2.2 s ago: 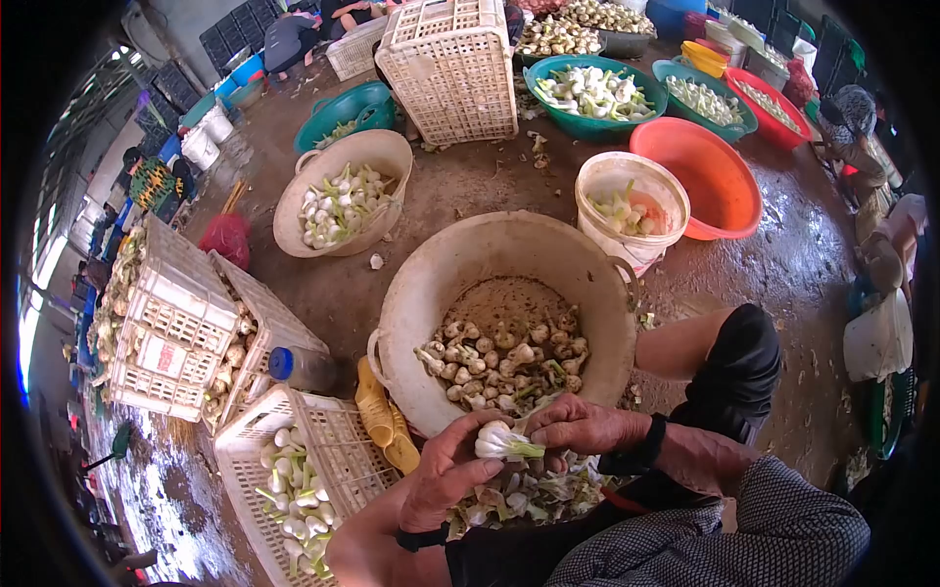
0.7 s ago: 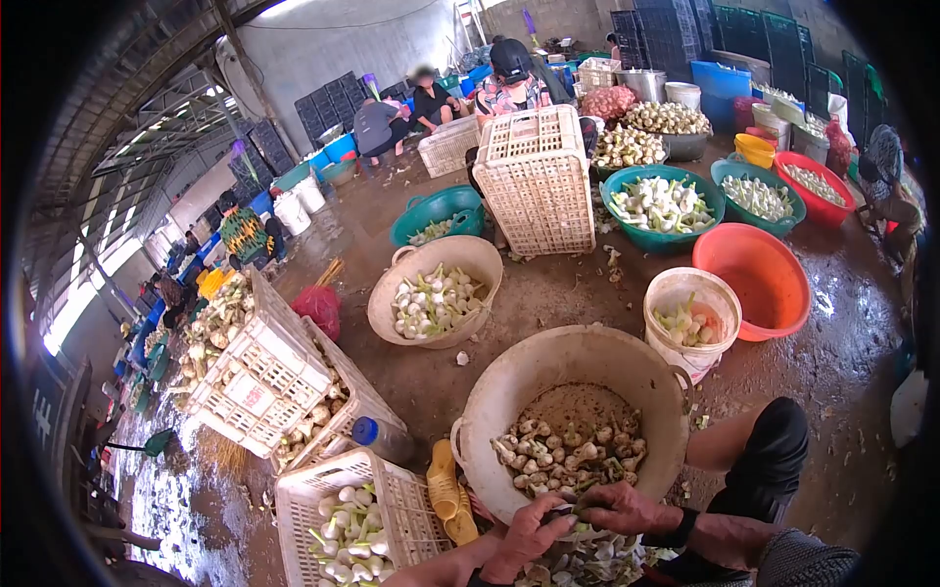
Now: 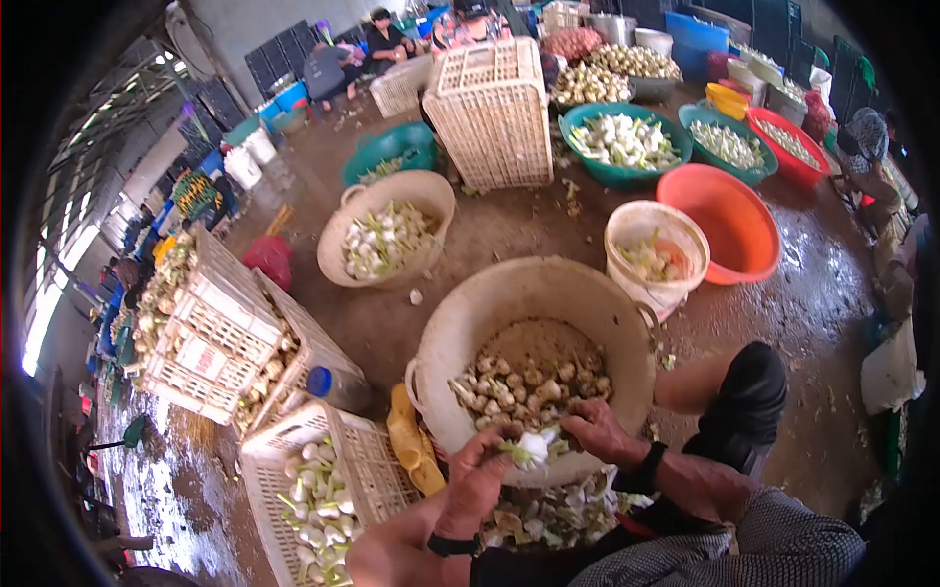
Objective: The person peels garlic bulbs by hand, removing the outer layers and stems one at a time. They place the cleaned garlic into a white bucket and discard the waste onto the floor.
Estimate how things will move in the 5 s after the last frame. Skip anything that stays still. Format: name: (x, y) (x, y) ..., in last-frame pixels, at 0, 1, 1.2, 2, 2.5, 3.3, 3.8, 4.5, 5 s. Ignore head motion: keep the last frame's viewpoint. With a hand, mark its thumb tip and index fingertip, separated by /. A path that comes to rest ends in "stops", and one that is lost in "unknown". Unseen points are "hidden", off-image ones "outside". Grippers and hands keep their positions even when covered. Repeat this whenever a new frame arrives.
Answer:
white garlic bulb with green stem: (532, 446) (530, 448) (528, 453) (535, 477) (543, 456) hidden hidden hidden hidden
left hand: (511, 455)/(510, 444) (527, 457)/(522, 448) (520, 454)/(515, 443) (431, 430)/(431, 424) (550, 493)/(552, 463) (560, 504)/(569, 491) (355, 527)/(370, 476) (417, 418)/(445, 373) (411, 411)/(450, 357)
right hand: (565, 423)/(569, 432) (539, 458)/(535, 474) (542, 461)/(537, 474) (561, 475)/(555, 487) (574, 451)/(553, 469) (599, 376)/(601, 385) (562, 398)/(571, 415) (544, 456)/(543, 450) (527, 458)/(530, 456)

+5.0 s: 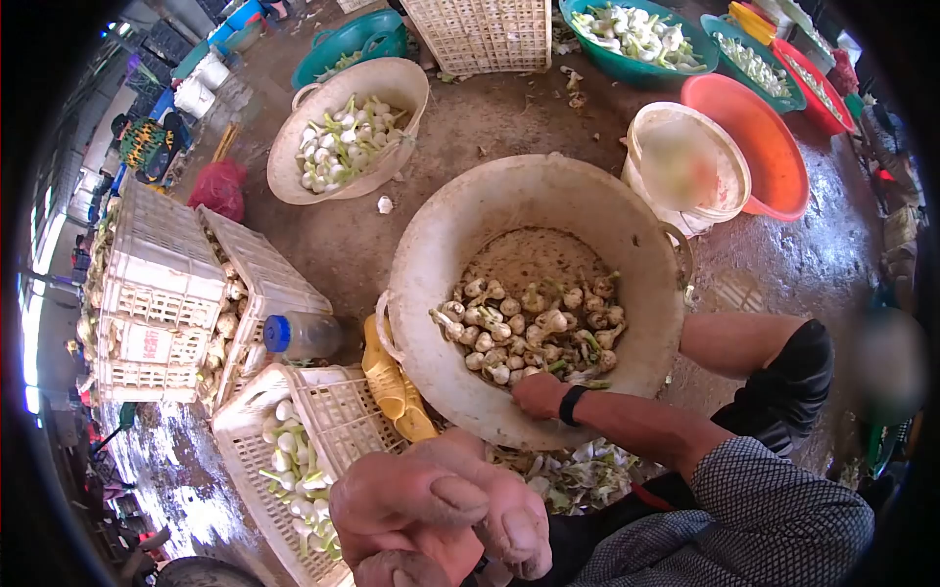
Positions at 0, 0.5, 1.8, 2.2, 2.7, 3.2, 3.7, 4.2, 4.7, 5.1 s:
white garlic bulb with long green stem: hidden hidden hidden hidden hidden hidden (525, 375) (616, 434) (614, 417) (626, 418)
left hand: (379, 586)/(443, 502) outside/(478, 483) (366, 566)/(413, 464) (390, 562)/(421, 462) (269, 583)/(282, 502) unknown
right hand: (528, 407)/(531, 403) (550, 497)/(555, 488) (582, 363)/(589, 356) (569, 362)/(577, 360) (510, 324)/(513, 319) unknown

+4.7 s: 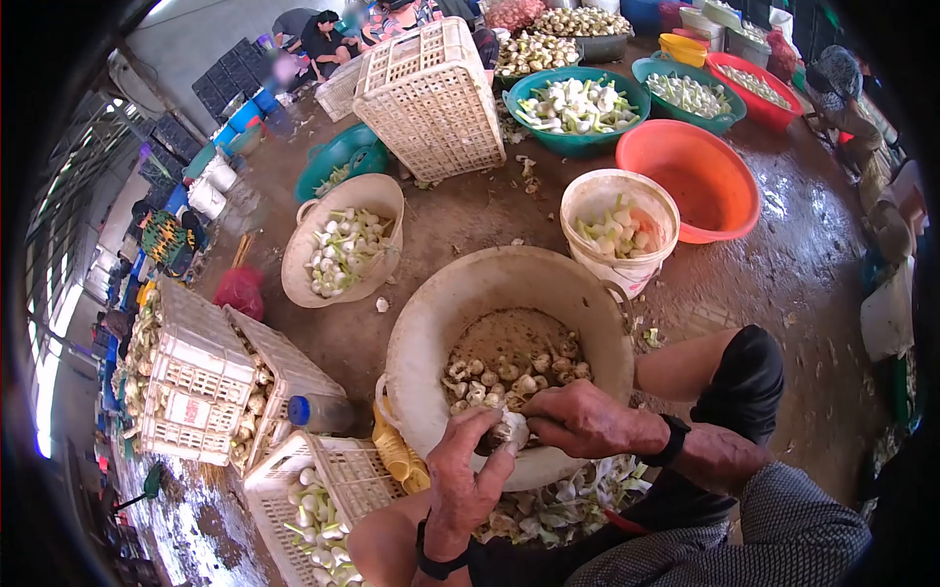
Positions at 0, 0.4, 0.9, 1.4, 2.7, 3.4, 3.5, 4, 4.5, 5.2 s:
white garlic bulb with long green stem: (508, 430) (518, 430) (461, 441) (481, 458) (496, 461) (506, 451) (513, 454) (526, 479) (505, 469) (508, 458)
left hand: (511, 449)/(497, 414) (514, 445)/(501, 413) (443, 449)/(446, 413) (452, 456)/(475, 426) (460, 444)/(493, 426) (504, 450)/(507, 421) (509, 452)/(510, 419) (528, 490)/(527, 440) (514, 491)/(506, 438) (514, 478)/(498, 430)
right hand: (536, 428)/(528, 418) (545, 421)/(537, 412) (551, 413)/(559, 412) (541, 446)/(534, 446) (548, 463)/(552, 478) (545, 459)/(549, 448) (541, 449)/(548, 435) (543, 413)/(556, 405) (539, 472)/(536, 492) (545, 454)/(540, 481)

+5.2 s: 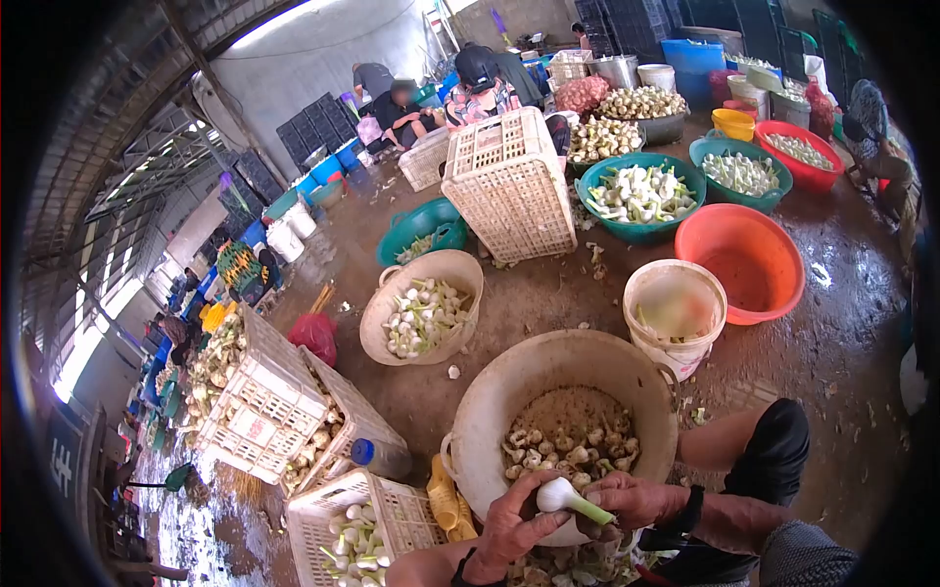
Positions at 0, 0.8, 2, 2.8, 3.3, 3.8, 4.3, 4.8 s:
white garlic bulb with long green stem: (560, 497) (551, 491) (309, 532) hidden hidden hidden hidden hidden
left hand: (562, 514)/(554, 476) (550, 503)/(546, 471) (304, 538)/(333, 506) (373, 578)/(367, 568) (491, 564)/(480, 557) (532, 412)/(548, 417) (429, 429)/(460, 421) (436, 427)/(461, 427)
right hand: (590, 498)/(583, 521) (577, 535)/(576, 530) (566, 528)/(561, 527) (551, 521)/(551, 523) (575, 499)/(565, 498) (611, 459)/(607, 466) (590, 470)/(598, 467) (589, 495)/(581, 490)

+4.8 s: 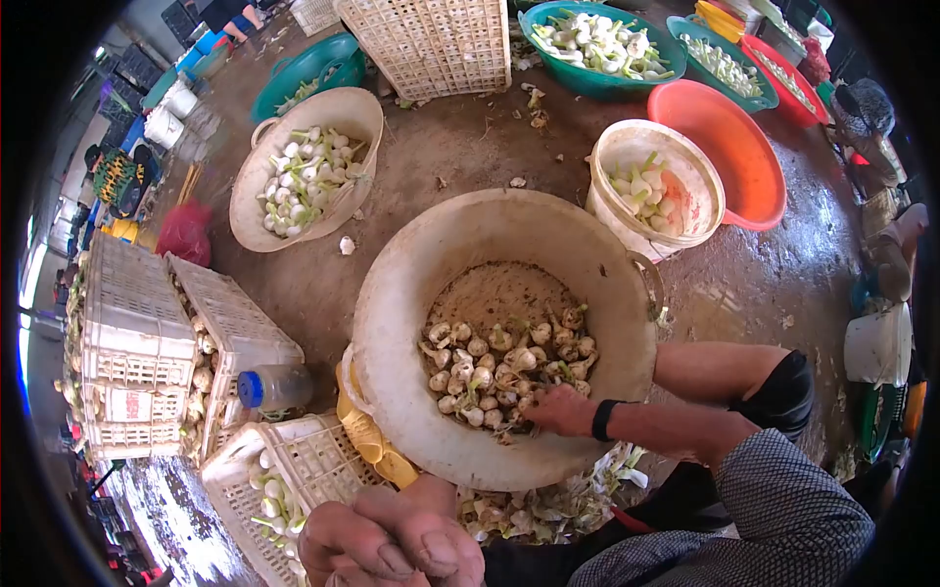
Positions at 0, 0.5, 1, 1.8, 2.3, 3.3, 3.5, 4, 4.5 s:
round white garlic bulb with green stem: hidden hidden hidden hidden hidden (568, 498) (566, 494) (576, 488) (589, 507)
left hand: (328, 580)/(389, 559) outside outside (339, 580)/(386, 556) outside/(428, 555) (578, 524)/(554, 472) (579, 524)/(554, 473) (588, 515)/(581, 469) (599, 537)/(578, 478)
right hand: (543, 420)/(532, 413) (575, 364)/(571, 358) (560, 412)/(563, 408) (558, 422)/(555, 414) (548, 421)/(549, 414) (603, 503)/(581, 458) (614, 477)/(591, 464) (613, 483)/(595, 472) (579, 502)/(577, 493)

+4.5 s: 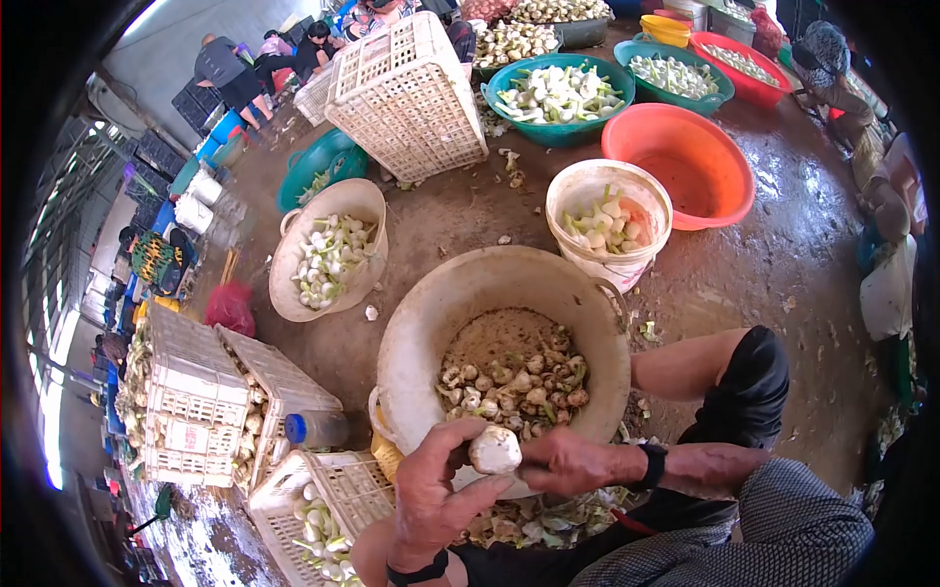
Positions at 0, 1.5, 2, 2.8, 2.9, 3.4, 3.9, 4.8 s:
round white garlic bulb with green stem: (495, 449) (513, 460) (509, 460) (514, 462) (514, 464) (483, 486) (488, 477) (503, 472)
left hand: (510, 477)/(482, 425) (517, 488)/(508, 441) (508, 487)/(503, 438) (513, 489)/(503, 439) (514, 489)/(504, 440) (478, 520)/(475, 451) (484, 510)/(477, 441) (512, 488)/(504, 441)
right hand: (529, 474)/(529, 468) (540, 452)/(540, 444) (538, 449)/(538, 446) (540, 439)/(545, 448) (539, 444)/(542, 447) (537, 467)/(532, 458) (538, 474)/(527, 463) (543, 436)/(540, 430)

